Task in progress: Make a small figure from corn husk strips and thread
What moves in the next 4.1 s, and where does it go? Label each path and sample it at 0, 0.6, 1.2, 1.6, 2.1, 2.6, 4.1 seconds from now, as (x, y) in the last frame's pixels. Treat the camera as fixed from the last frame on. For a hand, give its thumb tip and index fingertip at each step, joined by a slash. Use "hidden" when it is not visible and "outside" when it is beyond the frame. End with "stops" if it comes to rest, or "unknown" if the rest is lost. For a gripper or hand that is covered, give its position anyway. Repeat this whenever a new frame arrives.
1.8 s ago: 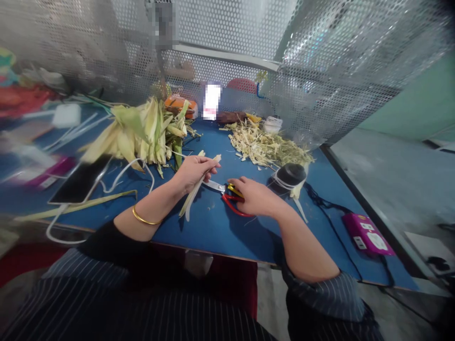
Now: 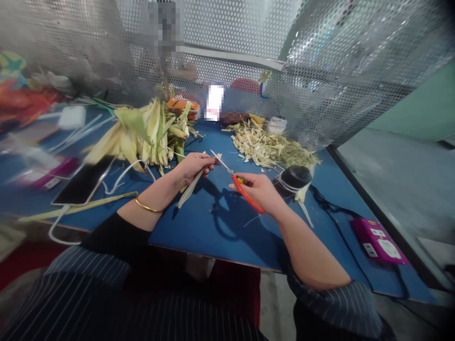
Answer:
bunch of pale corn husk strips: (192, 187) (188, 180) (191, 182) (193, 183) (203, 180) (210, 160) (230, 165)
red and yellow handled scissors: (238, 183) (244, 176) (224, 156) (236, 169) stops
left hand: (218, 161)/(219, 164) (198, 143)/(202, 147) (202, 145)/(205, 149) (203, 146)/(207, 150) (210, 150)/(213, 151) (199, 142)/(200, 141) (231, 167)/(234, 179)
right hand: (231, 186)/(230, 181) (242, 179)/(243, 174) (223, 156)/(223, 158) (238, 171)/(238, 173) (227, 161)/(227, 162) (217, 165)/(214, 168) (238, 159)/(238, 156)

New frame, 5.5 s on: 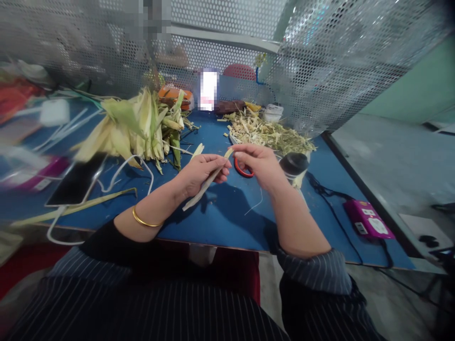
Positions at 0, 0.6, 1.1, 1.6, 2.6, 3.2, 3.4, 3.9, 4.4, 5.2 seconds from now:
bunch of pale corn husk strips: (209, 180) (212, 188) (211, 187) (212, 190) (211, 194) (207, 190) (205, 183) (203, 182) (204, 181) (201, 179)
red and yellow handled scissors: (241, 166) (241, 166) (241, 166) (241, 166) (241, 166) (241, 166) (241, 166) (245, 169) (291, 205) (275, 190)
thin white thread: (255, 206) (255, 206) (253, 207) (258, 203) (246, 187) (232, 175) (231, 168) (229, 165) (235, 165) hidden
left hand: (228, 160)/(230, 168) (227, 163)/(229, 168) (221, 163)/(225, 166) (226, 169)/(227, 172) (231, 176)/(232, 179) (228, 174)/(228, 176) (222, 164)/(223, 167) (220, 161)/(220, 164) (219, 161)/(220, 165) (216, 158)/(217, 160)
right hand: (235, 153)/(230, 150) (231, 154)/(229, 157) (259, 204)/(256, 200) (256, 186)/(257, 189) (246, 188)/(248, 190) (224, 200)/(220, 203) (251, 177)/(247, 178) (259, 182)/(257, 173) (287, 210)/(274, 200) (266, 192)/(265, 187)

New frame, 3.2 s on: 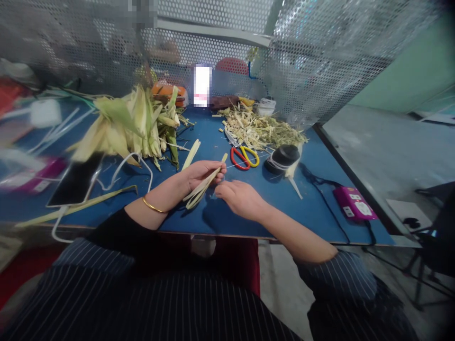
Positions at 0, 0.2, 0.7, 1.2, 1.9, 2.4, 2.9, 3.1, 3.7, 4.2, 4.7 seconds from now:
bunch of pale corn husk strips: (205, 184) (204, 177) (201, 176) (203, 175) (200, 173) (193, 164) (195, 166) (196, 168) (198, 168) (201, 173) (208, 181)
red and yellow handled scissors: (240, 152) (240, 152) (242, 162) (283, 192) (270, 180) (243, 187) stops
thin white thread: (229, 168) (228, 161) (226, 159) (232, 158) hidden hidden hidden hidden hidden hidden hidden
left hand: (225, 168)/(225, 170) (219, 159)/(220, 161) (217, 155)/(217, 159) (216, 155)/(217, 159) (213, 152)/(214, 155) (205, 141)/(206, 143) (207, 144)/(209, 146) (207, 145)/(209, 147) (210, 146)/(214, 149) (214, 151)/(217, 155) (225, 158)/(227, 164)
right hand: (223, 192)/(219, 195) (247, 169)/(243, 170) (254, 175)/(252, 166) (280, 197)/(269, 189) (262, 183)/(260, 179) (244, 192)/(246, 184) (253, 156)/(243, 153) (248, 161)/(243, 161) (231, 137)/(227, 134) (224, 148)/(223, 153) (224, 150)/(225, 154)

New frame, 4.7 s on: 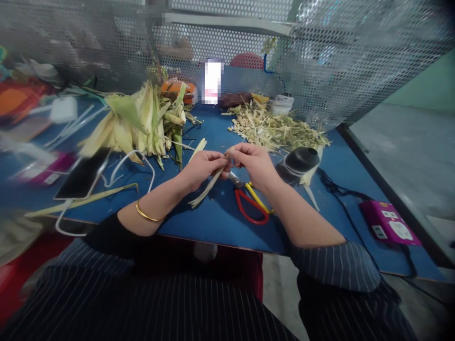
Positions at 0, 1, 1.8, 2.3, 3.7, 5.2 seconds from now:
bunch of pale corn husk strips: (209, 185) (209, 179) (203, 175) (217, 167) (219, 166) (203, 161)
left hand: (230, 160)/(232, 166) (225, 152)/(226, 158) (228, 151)/(226, 153) (230, 170)/(229, 174) (225, 167)/(227, 169) (220, 146)/(219, 151)
right hand: (228, 151)/(230, 156) (228, 159)/(228, 159) (235, 151)/(237, 157) (232, 155)/(233, 160) (227, 156)/(231, 165) (227, 160)/(229, 167)

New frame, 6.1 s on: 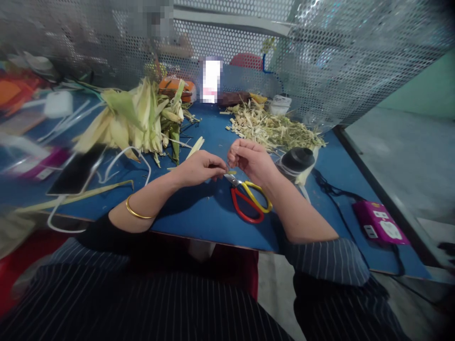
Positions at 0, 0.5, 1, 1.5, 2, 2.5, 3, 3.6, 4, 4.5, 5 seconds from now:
bunch of pale corn husk strips: (222, 171) (215, 150) (225, 162) (186, 194) (189, 191) (189, 194) (202, 193) (196, 198) (199, 205) (202, 208) (202, 208)
left hand: (223, 172)/(228, 176) (217, 150)/(218, 154) (228, 162)/(227, 166) (219, 159)/(222, 161) (214, 158)/(217, 160) (217, 161)/(217, 165) (216, 166)/(218, 169) (208, 165)/(206, 171) (214, 167)/(211, 174) (215, 178)/(214, 178) (216, 173)/(214, 174)
right hand: (233, 148)/(237, 155) (223, 152)/(224, 161) (231, 148)/(235, 153) (216, 165)/(218, 172) (224, 156)/(220, 162) (225, 158)/(228, 166) (226, 159)/(228, 166) (217, 168)/(214, 173) (216, 171)/(217, 176) (215, 165)/(213, 168) (217, 172)/(215, 174)

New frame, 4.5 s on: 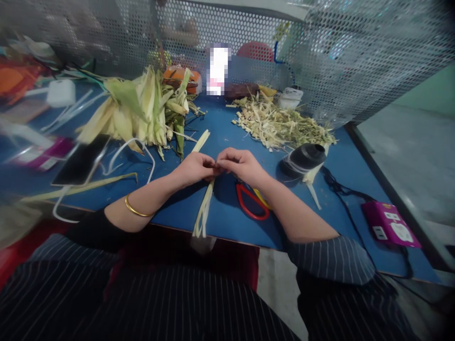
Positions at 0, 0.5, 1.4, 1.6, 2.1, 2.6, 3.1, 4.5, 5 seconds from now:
bunch of pale corn husk strips: (206, 203) (206, 203) (208, 198) (203, 194) (201, 192) (200, 192) (200, 192) (201, 189) (204, 180)
left hand: (221, 173)/(220, 173) (221, 168)/(220, 169) (220, 167)/(217, 164) (217, 163)/(217, 162) (217, 159)/(217, 160) (220, 158)/(218, 161) (220, 158)/(217, 161) (221, 157)/(218, 161) (218, 155)/(215, 160)
right hand: (221, 160)/(219, 163) (222, 167)/(220, 169) (224, 166)/(215, 158) (223, 164)/(219, 155) (220, 158)/(221, 156) (221, 160)/(221, 161) (222, 158)/(219, 157) (226, 158)/(225, 159) (233, 156)/(234, 156)

